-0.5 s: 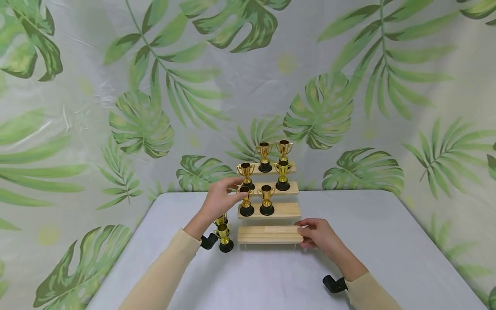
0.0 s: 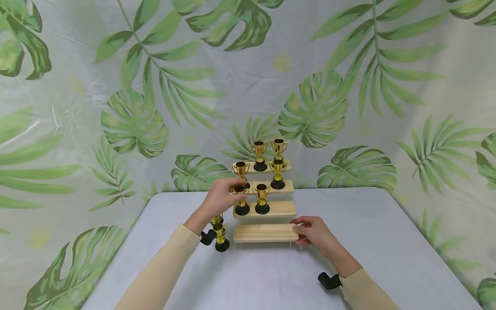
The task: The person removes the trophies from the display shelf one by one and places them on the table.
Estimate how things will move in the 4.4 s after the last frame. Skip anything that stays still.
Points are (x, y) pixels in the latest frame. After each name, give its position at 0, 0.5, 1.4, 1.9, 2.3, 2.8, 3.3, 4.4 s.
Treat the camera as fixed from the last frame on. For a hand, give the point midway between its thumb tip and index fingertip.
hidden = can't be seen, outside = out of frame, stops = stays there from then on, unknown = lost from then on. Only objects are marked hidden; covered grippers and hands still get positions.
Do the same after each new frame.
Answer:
small gold trophy with black base: (241, 201) (241, 201) (240, 200) (233, 196) (227, 194) (214, 194) (199, 195) (190, 210)
left hand: (251, 188) (252, 190) (250, 188) (244, 184) (239, 183) (225, 183) (211, 185) (200, 198)

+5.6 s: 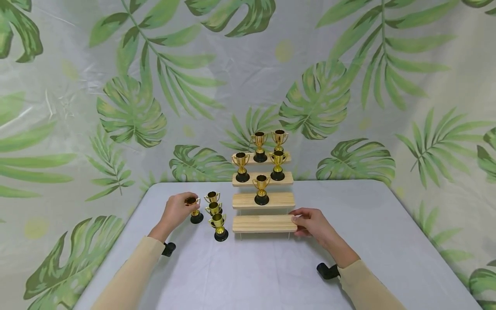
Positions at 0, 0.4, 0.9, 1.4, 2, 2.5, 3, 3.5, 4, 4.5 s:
left hand: (203, 200) (204, 201) (203, 200) (198, 196) (206, 190) (218, 190) (229, 189) (241, 185) (257, 180) (265, 178)

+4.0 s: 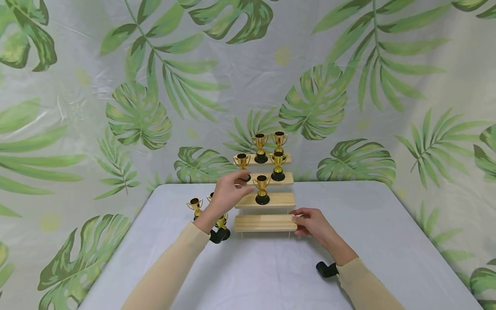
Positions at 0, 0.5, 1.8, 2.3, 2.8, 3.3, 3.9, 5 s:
small gold trophy with black base: (262, 189) (262, 189) (261, 189) (258, 189) (250, 185) (239, 183) (220, 185) (193, 202)
left hand: (257, 179) (265, 177) (268, 179) (264, 178) (257, 174) (245, 171) (227, 174) (199, 191)

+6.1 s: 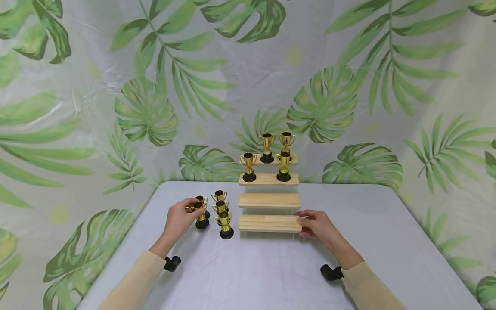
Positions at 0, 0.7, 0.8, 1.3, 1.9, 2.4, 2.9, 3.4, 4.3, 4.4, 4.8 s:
left hand: (207, 204) (208, 208) (208, 209) (208, 209) (203, 205) (201, 193) (213, 177) (230, 163) (255, 151) stops

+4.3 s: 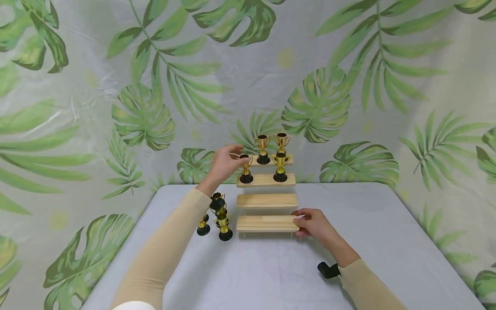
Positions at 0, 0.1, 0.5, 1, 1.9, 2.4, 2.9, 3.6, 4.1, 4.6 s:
small gold trophy with black base: (246, 169) (246, 169) (246, 169) (245, 169) (243, 167) (239, 167) (227, 174) (208, 189) (196, 201) (195, 216)
left hand: (251, 153) (252, 153) (253, 156) (253, 157) (251, 156) (246, 155) (235, 162) (215, 176) (202, 188) (200, 202)

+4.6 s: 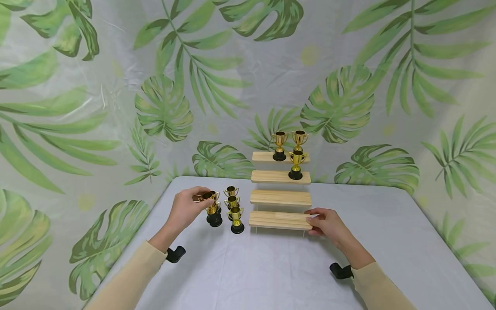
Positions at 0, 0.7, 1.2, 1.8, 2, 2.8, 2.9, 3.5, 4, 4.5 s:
small gold trophy with black base: (211, 208) (214, 221) (215, 224) stops
left hand: (217, 195) (221, 210) (222, 213) (222, 216) (222, 216) (219, 211) (219, 209) (228, 191) (251, 172) (280, 160)

